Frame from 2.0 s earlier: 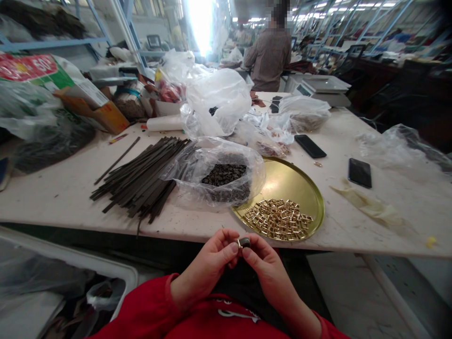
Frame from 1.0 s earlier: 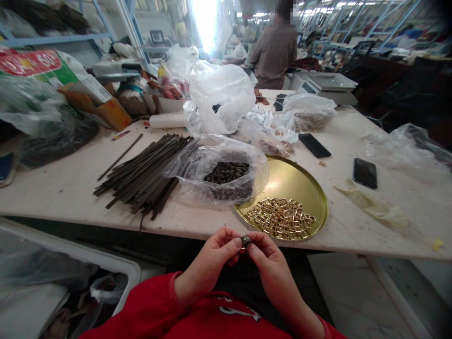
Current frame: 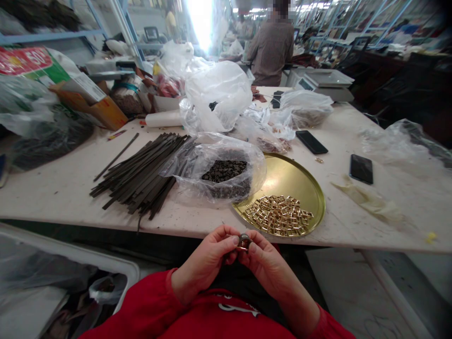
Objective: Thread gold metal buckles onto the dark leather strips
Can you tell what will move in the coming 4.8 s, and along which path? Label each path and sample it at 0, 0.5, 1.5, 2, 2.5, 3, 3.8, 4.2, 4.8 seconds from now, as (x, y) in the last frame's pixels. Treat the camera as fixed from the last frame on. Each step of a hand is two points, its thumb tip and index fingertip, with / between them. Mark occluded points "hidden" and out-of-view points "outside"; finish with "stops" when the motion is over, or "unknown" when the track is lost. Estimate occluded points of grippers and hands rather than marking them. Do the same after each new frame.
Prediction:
dark leather strip: (244, 239) (244, 238) (238, 239) (236, 237) (235, 240) (237, 239) (236, 237) (233, 251) (234, 244)
left hand: (240, 239)/(237, 241) (240, 238)/(238, 240) (239, 243)/(240, 242) (237, 242)/(245, 237) (236, 242)/(237, 248) (233, 242)/(242, 245) (233, 242)/(237, 229) (234, 244)/(241, 245) (232, 246)/(235, 227)
right hand: (250, 245)/(247, 243) (249, 246)/(245, 238) (245, 247)/(244, 238) (241, 245)/(242, 238) (239, 247)/(240, 238) (241, 248)/(239, 236) (243, 251)/(244, 238) (239, 249)/(241, 247) (238, 248)/(239, 246)

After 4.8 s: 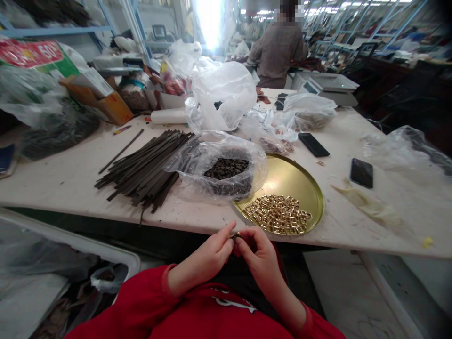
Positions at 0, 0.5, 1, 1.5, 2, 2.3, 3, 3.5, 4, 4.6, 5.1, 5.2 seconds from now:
gold metal buckle: (236, 235) (238, 234) (240, 238) (244, 237) (244, 235) (244, 232) (247, 249) (247, 245) (241, 239) (243, 241) (242, 235) (242, 234)
dark leather strip: (234, 238) (238, 238) (239, 244) (241, 243) (242, 241) (243, 239) (241, 250) (241, 246) (239, 242) (240, 241) (241, 245) (243, 245)
left hand: (232, 239)/(235, 222) (237, 236)/(238, 222) (235, 244)/(239, 223) (234, 243)/(242, 225) (236, 240)/(237, 233) (248, 248)/(243, 248) (235, 257)/(234, 265) (237, 253)/(236, 260) (239, 242)/(237, 252) (242, 245)/(232, 251) (236, 236)/(237, 240) (235, 240)/(236, 240)
right hand: (237, 241)/(239, 240) (245, 238)/(242, 237) (247, 240)/(244, 241) (248, 242)/(247, 238) (249, 242)/(249, 235) (250, 241)/(249, 236) (239, 252)/(246, 250) (242, 250)/(241, 244) (244, 244)/(239, 237) (243, 247)/(239, 238) (247, 240)/(242, 230) (249, 237)/(245, 230)

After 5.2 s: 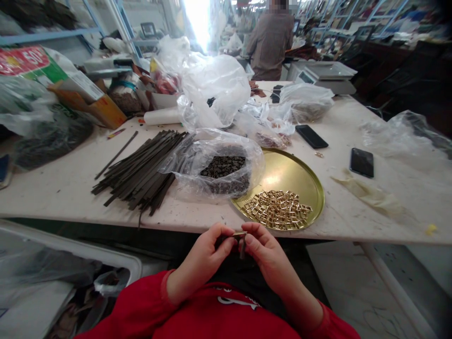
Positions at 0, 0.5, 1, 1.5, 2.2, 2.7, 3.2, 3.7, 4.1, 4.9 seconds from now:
gold metal buckle: (239, 234) (244, 245) (244, 248) (242, 250) (237, 261) (234, 275) (238, 268) (233, 253) (232, 251) (237, 249)
dark leather strip: (241, 245) (241, 244) (240, 248) (230, 250) (233, 261) (230, 274) (235, 268) (236, 246) (234, 244) (240, 244)
left hand: (232, 240)/(234, 239) (231, 249)/(239, 251) (231, 251)/(238, 253) (229, 257)/(235, 251) (233, 258)/(228, 262) (223, 276)/(224, 277) (234, 265)/(226, 267) (229, 257)/(227, 261) (228, 256)/(227, 261) (232, 251)/(229, 256)
right hand: (246, 237)/(243, 230) (250, 248)/(248, 253) (250, 251)/(248, 255) (235, 256)/(236, 246) (229, 266)/(228, 258) (225, 279)/(225, 276) (227, 275)/(225, 264) (239, 253)/(238, 254) (234, 255)/(237, 253) (245, 247)/(241, 235)

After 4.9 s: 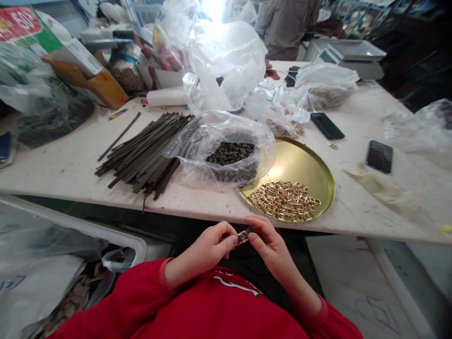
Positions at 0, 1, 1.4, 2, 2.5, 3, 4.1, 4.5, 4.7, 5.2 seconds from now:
gold metal buckle: (242, 237) (242, 227) (240, 224) (250, 230) (242, 227) (242, 225) hidden hidden hidden hidden
dark leather strip: (246, 233) (239, 228) (237, 223) (242, 230) (241, 232) (240, 230) (235, 217) (226, 198) (222, 197) (222, 182)
left hand: (238, 238)/(233, 243) (239, 231)/(238, 239) (238, 226)/(236, 235) (241, 236)/(241, 245) (237, 235)/(242, 223) (239, 230)/(236, 234) (236, 220)/(241, 213) (225, 198)/(226, 200) (221, 194)/(223, 198) (222, 181)/(223, 185)
right hand: (251, 236)/(247, 223) (246, 226)/(245, 236) (246, 229)/(239, 223) (240, 234)/(240, 232) (246, 224)/(247, 238) (245, 225)/(248, 227) (241, 215)/(241, 217) (242, 165)/(240, 164) (232, 156)/(232, 157) (227, 175)/(239, 177)

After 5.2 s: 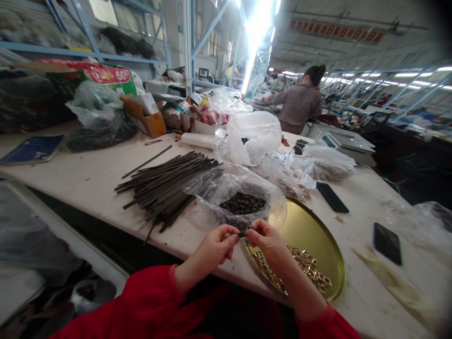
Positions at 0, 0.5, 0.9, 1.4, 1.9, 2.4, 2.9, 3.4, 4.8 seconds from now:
gold metal buckle: hidden hidden hidden hidden (260, 276) (268, 306) (270, 324) (265, 335) (264, 328)
dark leather strip: (239, 234) (249, 257) (250, 264) (247, 275) (244, 279) (249, 305) (251, 321) (250, 327) (251, 320)
small dark leather loop: (247, 229) (254, 254) (252, 261) (247, 271) (249, 276) (254, 303) (253, 320) (250, 326) (255, 322)
left hand: (242, 235)/(238, 237) (252, 258)/(249, 260) (249, 269)/(255, 262) (245, 274)/(246, 246) (245, 284)/(242, 265) (246, 316)/(256, 299) (249, 321)/(255, 313) (245, 329)/outside (249, 327)/(236, 338)
right hand: (246, 229)/(254, 232) (258, 260)/(259, 260) (255, 265)/(252, 259) (250, 268)/(246, 255) (252, 279)/(252, 270) (254, 300)/(252, 302) (255, 318)/(254, 323) (253, 326)/(251, 330) (251, 328)/(251, 295)

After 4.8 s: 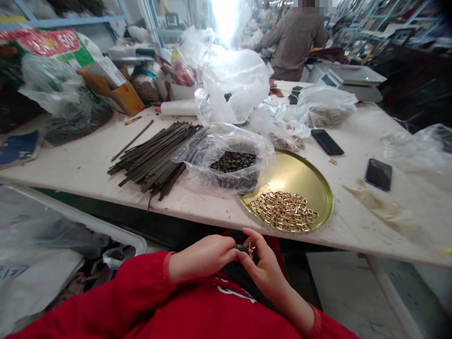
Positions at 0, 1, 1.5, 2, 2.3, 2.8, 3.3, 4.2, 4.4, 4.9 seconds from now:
gold metal buckle: (252, 251) (255, 190) (255, 194) hidden hidden hidden hidden (251, 193) stops
dark leather strip: (240, 248) (232, 200) (217, 200) (223, 200) stops
dark leather strip: hidden hidden (169, 156) (222, 198) (234, 196) (228, 192) (224, 191) (197, 224) (193, 220) (192, 221)
left hand: (239, 252)/(230, 261) (212, 191)/(209, 193) (168, 155)/(166, 156) (214, 190)/(216, 190) (229, 199)/(230, 195) (214, 196)/(213, 197) (215, 195)/(212, 202) (215, 198)/(221, 196) (210, 193)/(216, 191) (212, 190)/(216, 192)
right hand: (241, 253)/(242, 233) (259, 190)/(258, 190) (259, 196)/(262, 189) (249, 201)/(254, 196) (262, 202)/(264, 200) (259, 206)/(261, 198) (269, 194)/(269, 187) (242, 157)/(237, 156) (233, 164)/(231, 159) (235, 165)/(234, 167)

